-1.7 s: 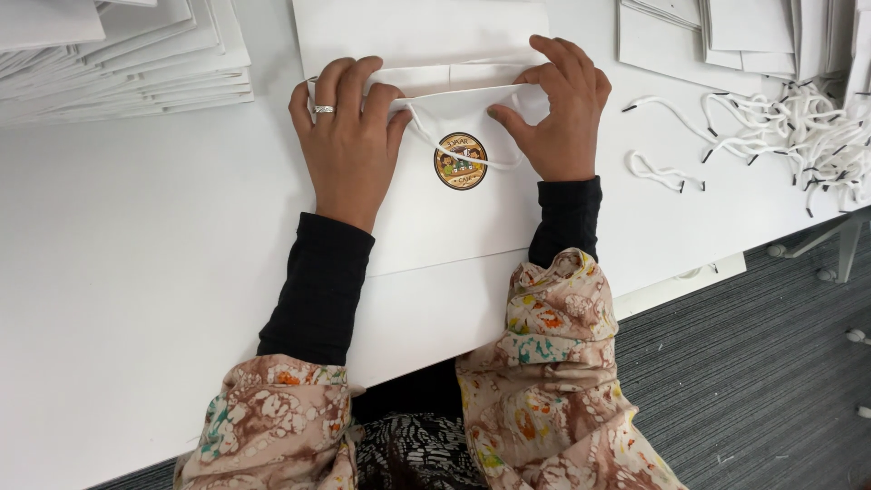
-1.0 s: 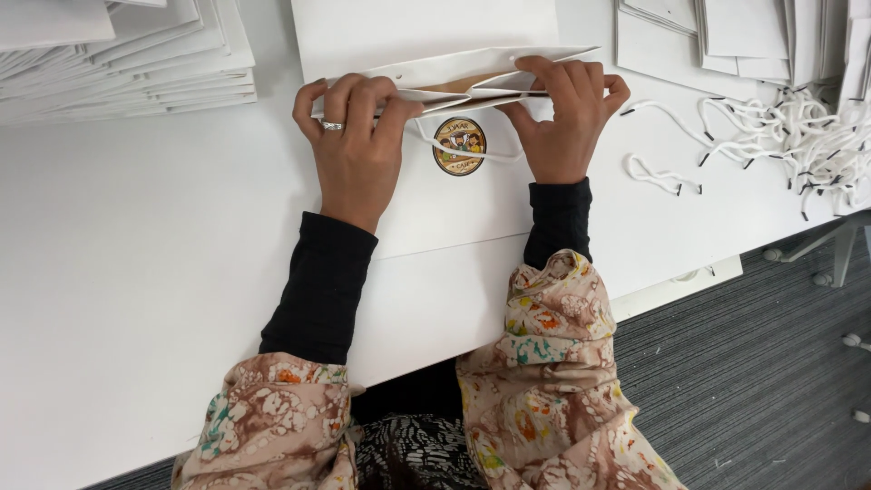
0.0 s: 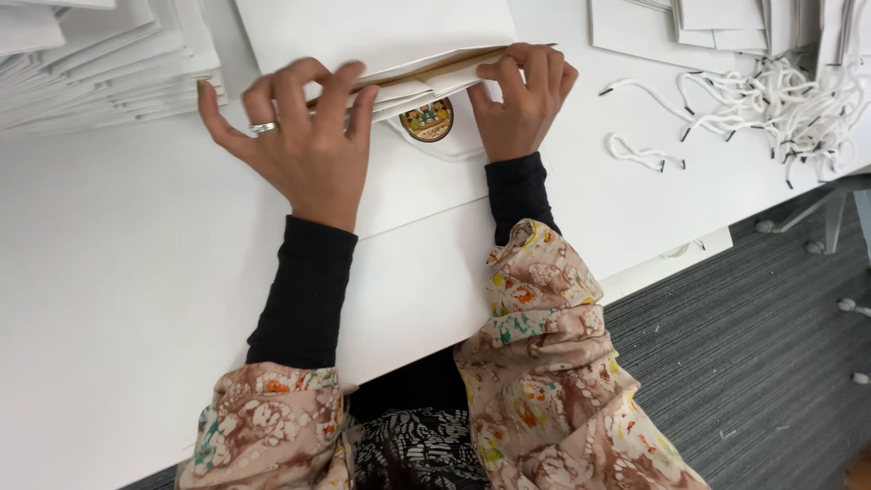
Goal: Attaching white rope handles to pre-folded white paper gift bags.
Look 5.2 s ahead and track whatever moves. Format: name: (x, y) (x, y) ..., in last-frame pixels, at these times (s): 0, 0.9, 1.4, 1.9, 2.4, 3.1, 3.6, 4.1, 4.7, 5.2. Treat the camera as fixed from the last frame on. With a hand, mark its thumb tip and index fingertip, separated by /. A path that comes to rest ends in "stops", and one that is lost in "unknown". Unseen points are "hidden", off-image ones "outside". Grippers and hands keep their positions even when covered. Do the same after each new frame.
white paper gift bag with round logo: (415, 122) (437, 120) (420, 121) (410, 132) (395, 135) (400, 142) (412, 137) (413, 137) (417, 133) (421, 130)
white rope handle with black tips: (653, 95) (653, 95) (666, 106) (458, 82) (416, 85) (450, 100) (462, 80) (504, 10) (350, 29) (315, 66)
left hand: (372, 80)/(352, 70) (369, 102)/(367, 99) (359, 100)/(358, 93) (361, 106)/(360, 104) (374, 110)/(364, 119) (378, 109)/(364, 122) (376, 110)/(369, 118) (377, 109)/(369, 118) (379, 107)/(371, 115) (384, 105)/(372, 112)
right hand: (485, 76)/(489, 78) (636, 66)/(650, 70) (621, 80)/(621, 89) (512, 41)/(518, 31) (376, 90)/(373, 78) (390, 93)/(385, 84) outside outside outside (395, 83)/(391, 72)

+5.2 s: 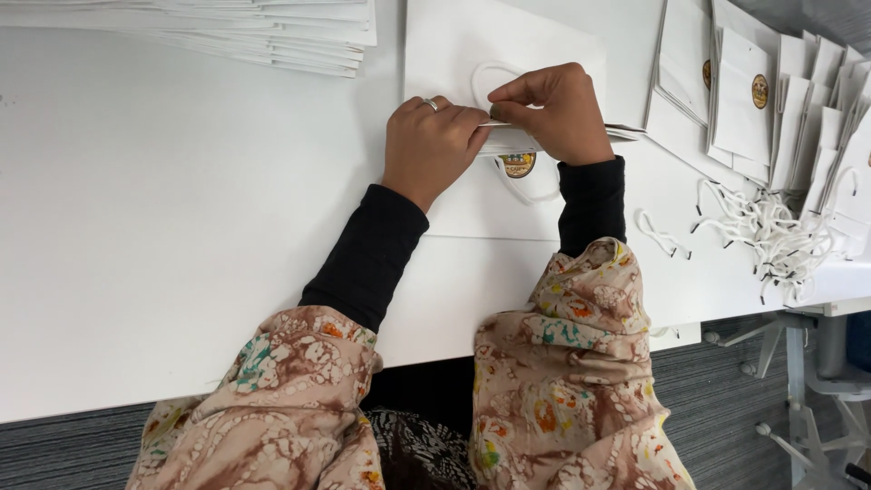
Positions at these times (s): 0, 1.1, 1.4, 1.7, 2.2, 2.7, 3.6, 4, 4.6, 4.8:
white paper gift bag with round logo: (510, 150) (503, 150) (504, 149) (504, 149) (501, 149) (495, 149) (486, 145) stops
left hand: (486, 120)/(474, 123) (476, 115)/(480, 112) (475, 112)/(477, 109) (473, 112)/(476, 106) (475, 113)/(478, 100) (471, 114)/(479, 104) (463, 117)/(478, 107) (465, 122)/(476, 110) (471, 119)/(477, 107) (470, 116)/(471, 102)
right hand: (498, 107)/(497, 97) (500, 103)/(493, 92) (500, 105)/(495, 93) (503, 106)/(500, 98) (501, 116)/(492, 111) (506, 127)/(489, 111) (474, 124)/(479, 134) (466, 133)/(475, 146) (527, 120)/(527, 126) (556, 133)/(566, 120)

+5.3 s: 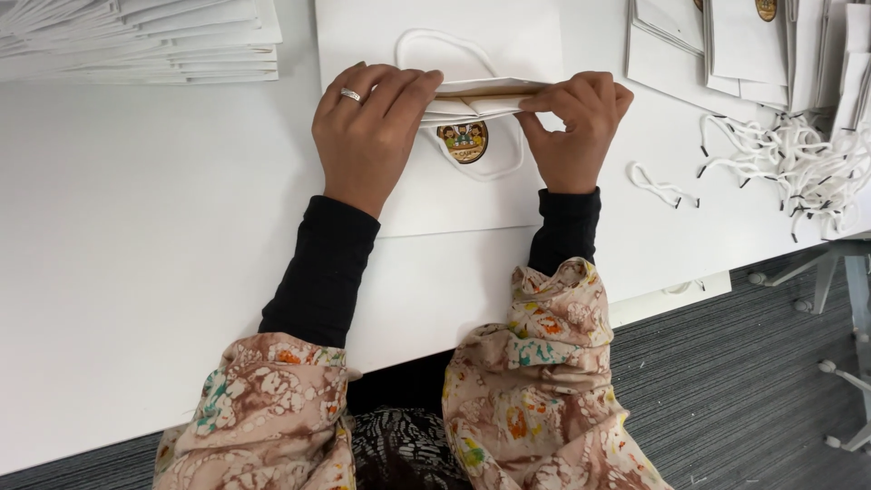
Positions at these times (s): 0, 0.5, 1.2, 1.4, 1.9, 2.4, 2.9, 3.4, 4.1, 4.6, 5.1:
white paper gift bag with round logo: (456, 129) (410, 141) (417, 150) (420, 150) (410, 149) (403, 150) (408, 148) (410, 148) stops
white rope handle with black tips: (442, 35) (405, 48) (430, 53) (434, 57) (428, 55) (441, 65) (437, 72) (439, 73) (441, 75) (444, 74) (437, 66)
left hand: (426, 85)/(429, 73) (480, 117)/(474, 103) (473, 141)/(461, 154) (471, 148)/(458, 156) (477, 156)/(460, 155) (477, 157)/(462, 156) (477, 155)/(459, 154) (480, 156)/(463, 152) (481, 145)/(478, 141) (475, 137)/(473, 141) (484, 157)/(462, 151)
right hand: (520, 107)/(530, 108) (486, 137)/(491, 143) (549, 98)/(551, 98) (500, 127)/(509, 109) (498, 125)/(505, 127) (522, 107)/(518, 69) (508, 130)/(503, 129) (512, 146)/(507, 135) (504, 146)/(518, 118) (510, 138)/(519, 120) (506, 134)/(514, 128)

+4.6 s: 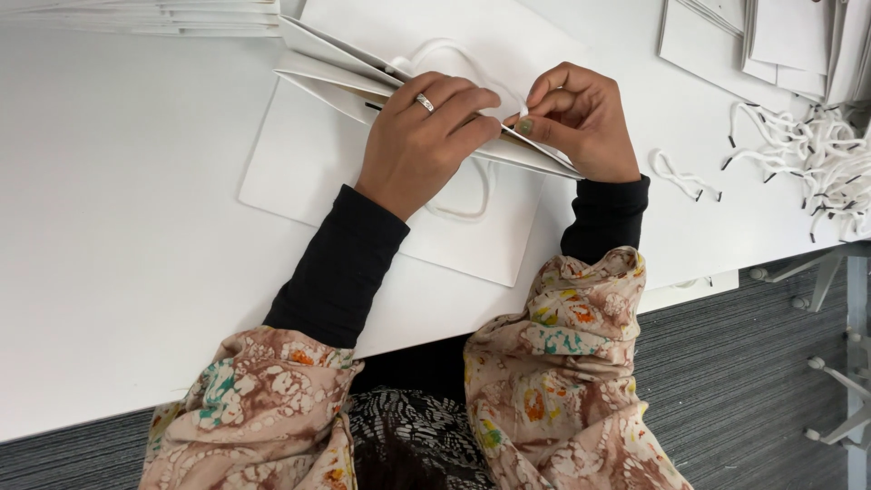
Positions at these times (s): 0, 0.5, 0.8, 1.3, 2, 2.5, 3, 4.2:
white paper gift bag with round logo: (422, 122) (419, 124) (418, 125) (419, 123) (422, 125) (432, 136) (425, 161) (423, 177)
white rope handle with black tips: (456, 49) (449, 40) (449, 41) (458, 40) (465, 40) (493, 52) (581, 15) (529, 35)
left hand: (487, 121)/(485, 126) (495, 143)/(471, 135) (503, 137)/(478, 132) (493, 131)/(480, 134) (518, 172)/(490, 119) (502, 182)/(507, 130) (528, 199)/(530, 114) (458, 80)/(426, 4)
right hand: (523, 123)/(534, 104) (519, 119)/(529, 112) (517, 121)/(528, 117) (518, 122)/(522, 112) (534, 155)/(521, 93) (561, 156)/(517, 62) (659, 97)/(618, 3) (537, 99)/(574, 60)

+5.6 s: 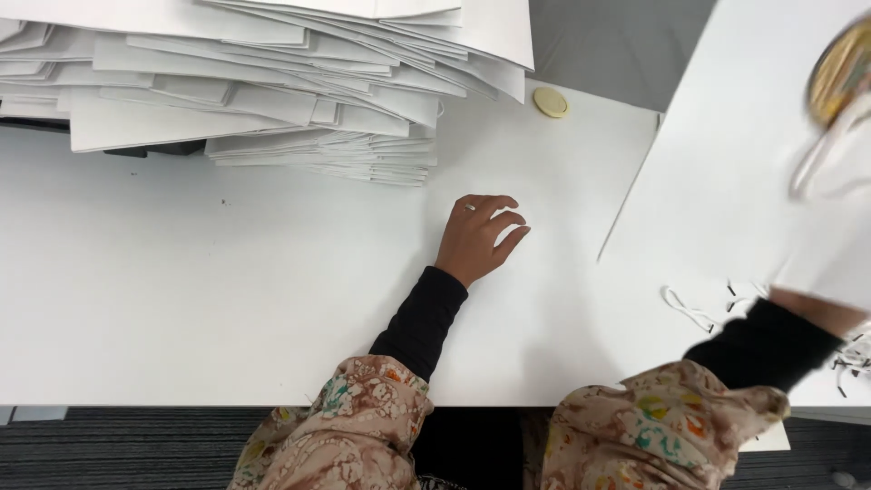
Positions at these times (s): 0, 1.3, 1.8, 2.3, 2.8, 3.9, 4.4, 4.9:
bundle of folded white gift bags: (395, 30) (395, 30) (395, 30) (395, 30) (395, 30) (471, 106) (475, 97) (492, 89)
left hand: (524, 230)/(518, 223) (519, 228)/(512, 231) (518, 231)/(512, 233) (518, 241)/(513, 241) (525, 246)/(519, 247) (480, 175)/(440, 149) (500, 124)/(460, 99) (489, 137)/(481, 136)

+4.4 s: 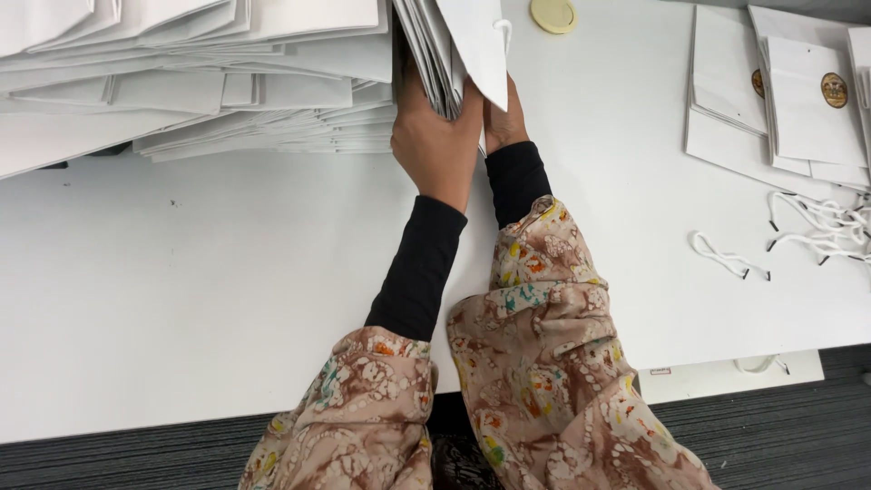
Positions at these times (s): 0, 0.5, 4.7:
bundle of folded white gift bags: (449, 52) (464, 40) (206, 13)
left hand: (477, 81)/(427, 59) (463, 100)/(455, 100) (161, 59)/(16, 8)
right hand: (489, 60)/(469, 54) (519, 80)/(492, 68) outside

